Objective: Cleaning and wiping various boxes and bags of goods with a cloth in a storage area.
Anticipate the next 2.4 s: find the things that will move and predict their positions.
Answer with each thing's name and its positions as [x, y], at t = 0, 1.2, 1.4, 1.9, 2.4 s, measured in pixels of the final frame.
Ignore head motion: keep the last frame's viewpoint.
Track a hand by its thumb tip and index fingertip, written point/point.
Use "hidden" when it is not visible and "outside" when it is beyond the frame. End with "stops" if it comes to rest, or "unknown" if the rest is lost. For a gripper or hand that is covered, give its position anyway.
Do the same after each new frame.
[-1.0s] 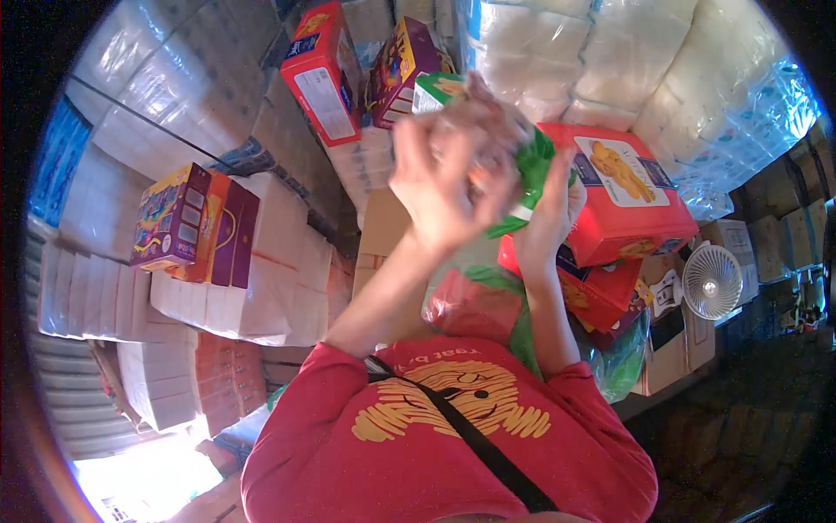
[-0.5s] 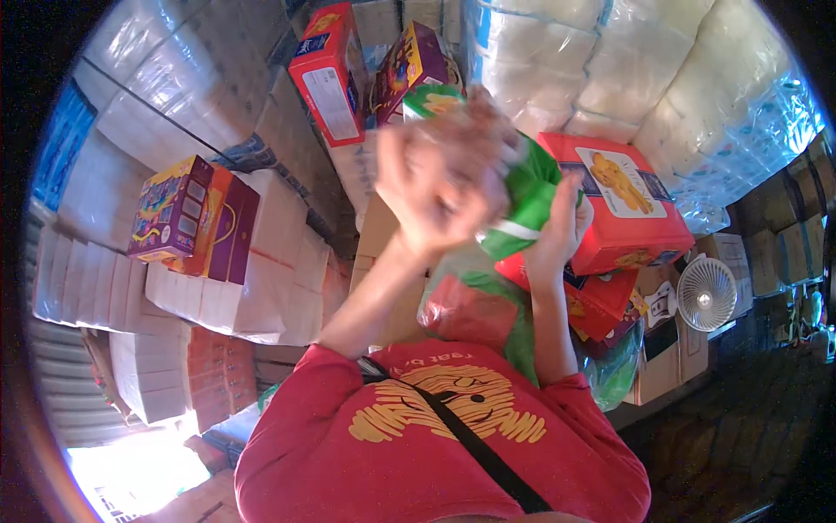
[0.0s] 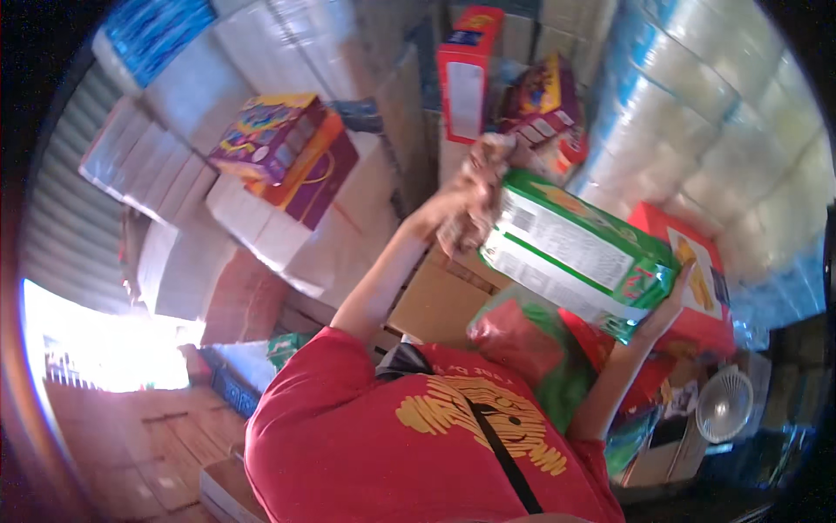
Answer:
crumpled brownish patterned cloth: [475, 190] [484, 294] [510, 291] [493, 312] [321, 226]
green snack bag: [577, 255] [540, 248] [546, 242] [532, 245] [330, 137]
left hand: [477, 189]/[485, 180] [462, 320]/[484, 291] [484, 303]/[518, 262] [531, 282]/[549, 220] [322, 164]/[292, 115]
right hand: [689, 269]/[668, 253] [601, 232]/[594, 261] [595, 241]/[595, 259] [527, 269]/[550, 265] [584, 268]/[593, 253]

